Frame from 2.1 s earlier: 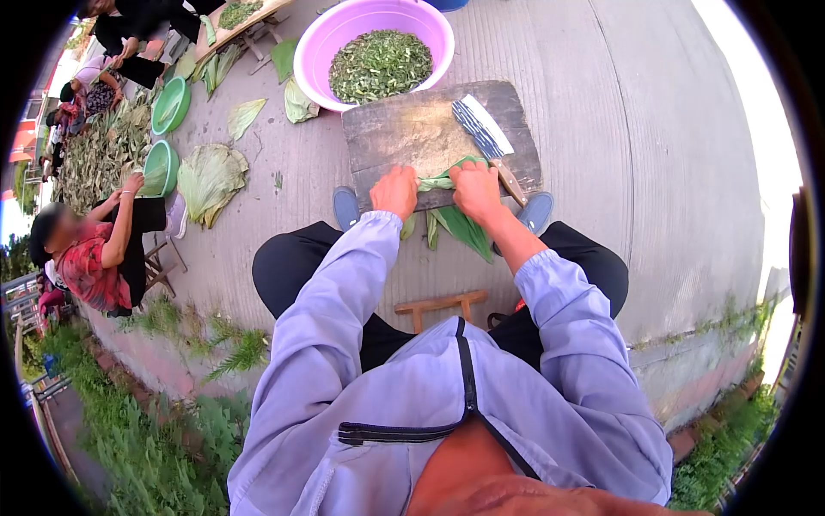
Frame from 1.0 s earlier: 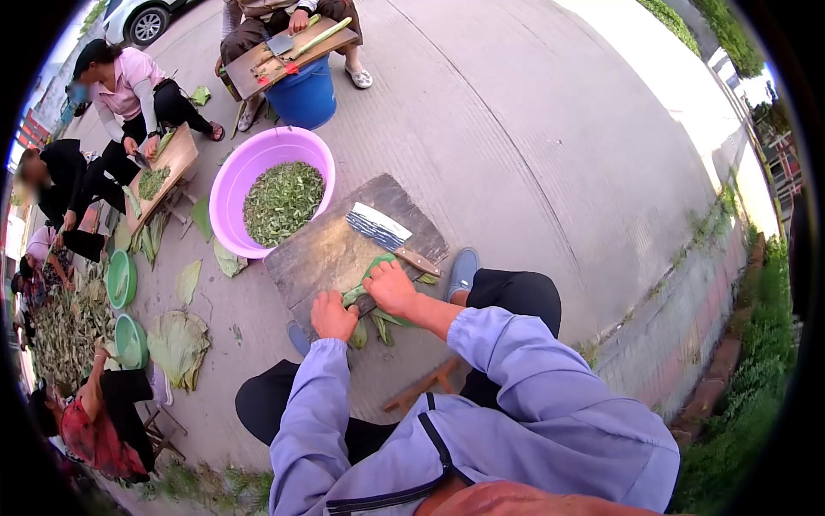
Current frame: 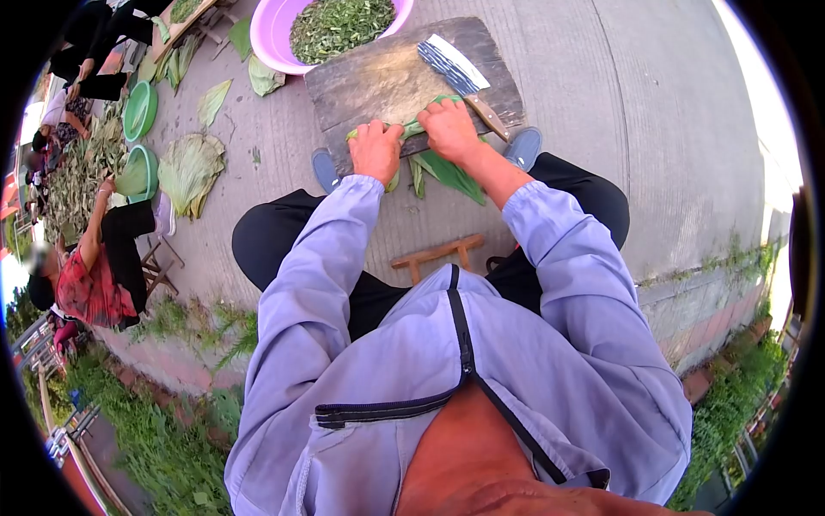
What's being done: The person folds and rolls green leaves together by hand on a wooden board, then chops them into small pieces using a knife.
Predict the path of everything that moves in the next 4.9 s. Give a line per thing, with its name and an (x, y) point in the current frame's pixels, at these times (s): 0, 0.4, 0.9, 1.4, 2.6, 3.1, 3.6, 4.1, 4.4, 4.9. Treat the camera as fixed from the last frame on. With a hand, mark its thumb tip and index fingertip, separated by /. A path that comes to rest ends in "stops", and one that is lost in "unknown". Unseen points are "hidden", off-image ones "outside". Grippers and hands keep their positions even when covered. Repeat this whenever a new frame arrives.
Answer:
cleaver with wooden handle: (463, 81) (463, 81) (463, 81) (463, 81) (463, 81) (463, 81) (463, 81) (468, 78) (471, 79) (499, 88)
left hand: (399, 145)/(399, 132) (399, 134)/(397, 129) (396, 125)/(388, 120) (394, 120)/(393, 115) (400, 130)/(396, 128) (413, 128)/(411, 123) (419, 122)/(427, 114) (421, 124)/(428, 115) (438, 122)/(431, 117) (434, 111)/(431, 105)
right hand: (433, 130)/(426, 125) (437, 131)/(428, 125) (436, 114)/(434, 113) (434, 106)/(432, 104) (435, 117)/(434, 116) (433, 109)/(432, 110) (433, 109)/(433, 107) (478, 109)/(484, 97) (484, 107)/(488, 97) (507, 112)/(511, 114)

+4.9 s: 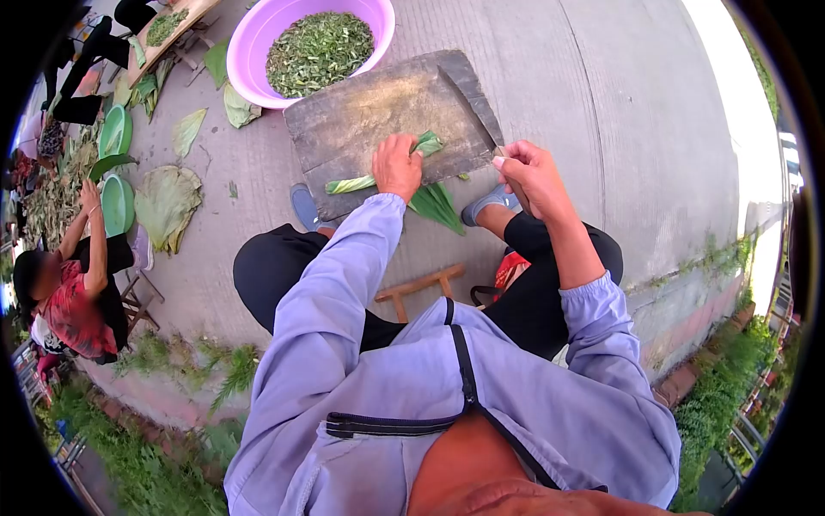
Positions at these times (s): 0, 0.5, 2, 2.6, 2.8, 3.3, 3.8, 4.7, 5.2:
cleaver with wooden handle: (485, 129) (477, 132) (451, 158) (452, 158) (452, 158) (446, 152) (451, 150) (444, 154) (441, 149)
right hand: (495, 159)/(498, 159) (496, 160)/(492, 157) (471, 188)/(482, 191) (473, 188)/(483, 190) (474, 187)/(483, 190) (465, 178)/(476, 181) (468, 178)/(479, 181) (467, 180)/(477, 182) (461, 176)/(471, 179)

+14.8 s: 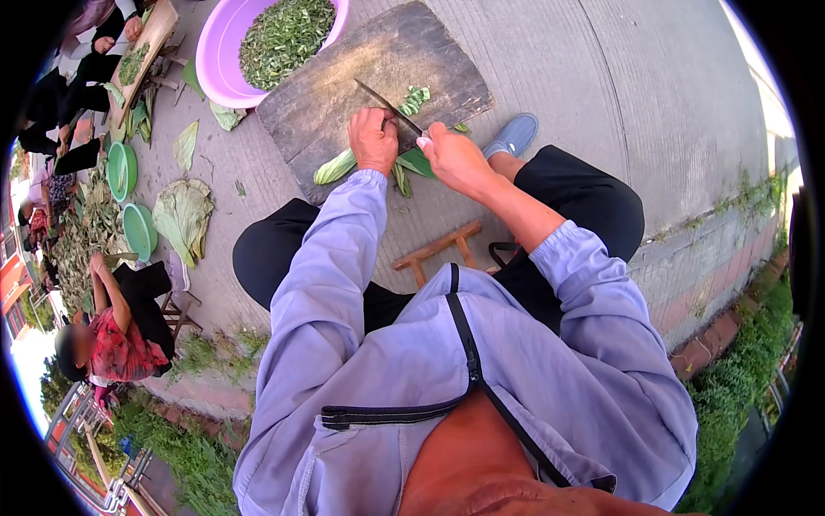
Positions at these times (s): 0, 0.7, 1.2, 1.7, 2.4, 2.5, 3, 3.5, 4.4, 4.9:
right hand: (423, 141)/(436, 141) (412, 134)/(427, 134) (418, 140)/(434, 138) (423, 144)/(437, 144) (414, 139)/(430, 139) (413, 138)/(428, 138) (411, 136)/(428, 135) (406, 133)/(424, 132) (416, 134)/(433, 137) (416, 140)/(431, 140)

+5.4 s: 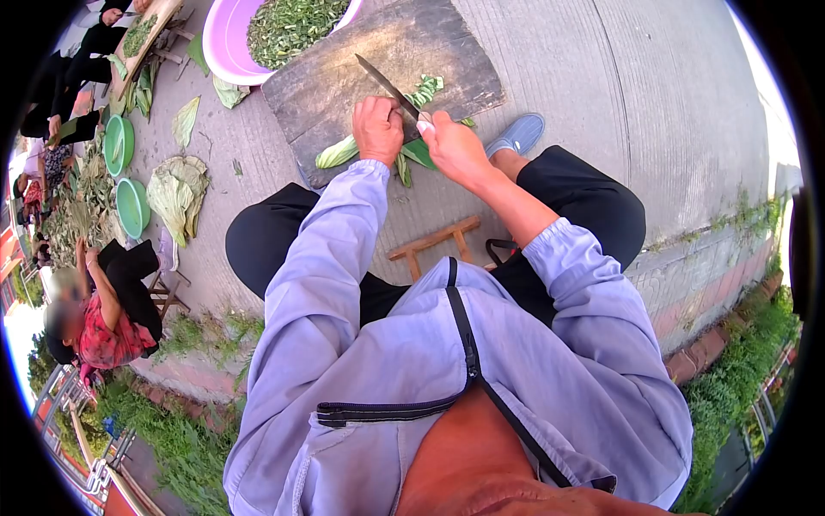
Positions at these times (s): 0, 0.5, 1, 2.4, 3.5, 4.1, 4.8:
rolled bunch of green leaves: (353, 143) (352, 144) (353, 144) (352, 144) (348, 157) (378, 199) (372, 262)
cleaver with wooden handle: (398, 95) (394, 93) (393, 90) (392, 95) (393, 89) (383, 126) (369, 213)
left hand: (397, 110)/(397, 106) (396, 111)/(396, 106) (396, 112)/(396, 107) (393, 112)/(395, 107) (389, 130)/(385, 120) (363, 164)/(360, 160) (336, 231)/(334, 225)
right hand: (422, 125)/(437, 131) (417, 122)/(435, 127) (414, 117)/(431, 122) (415, 124)/(432, 129) (413, 114)/(430, 117) (399, 181)/(415, 172) (388, 266)/(400, 254)

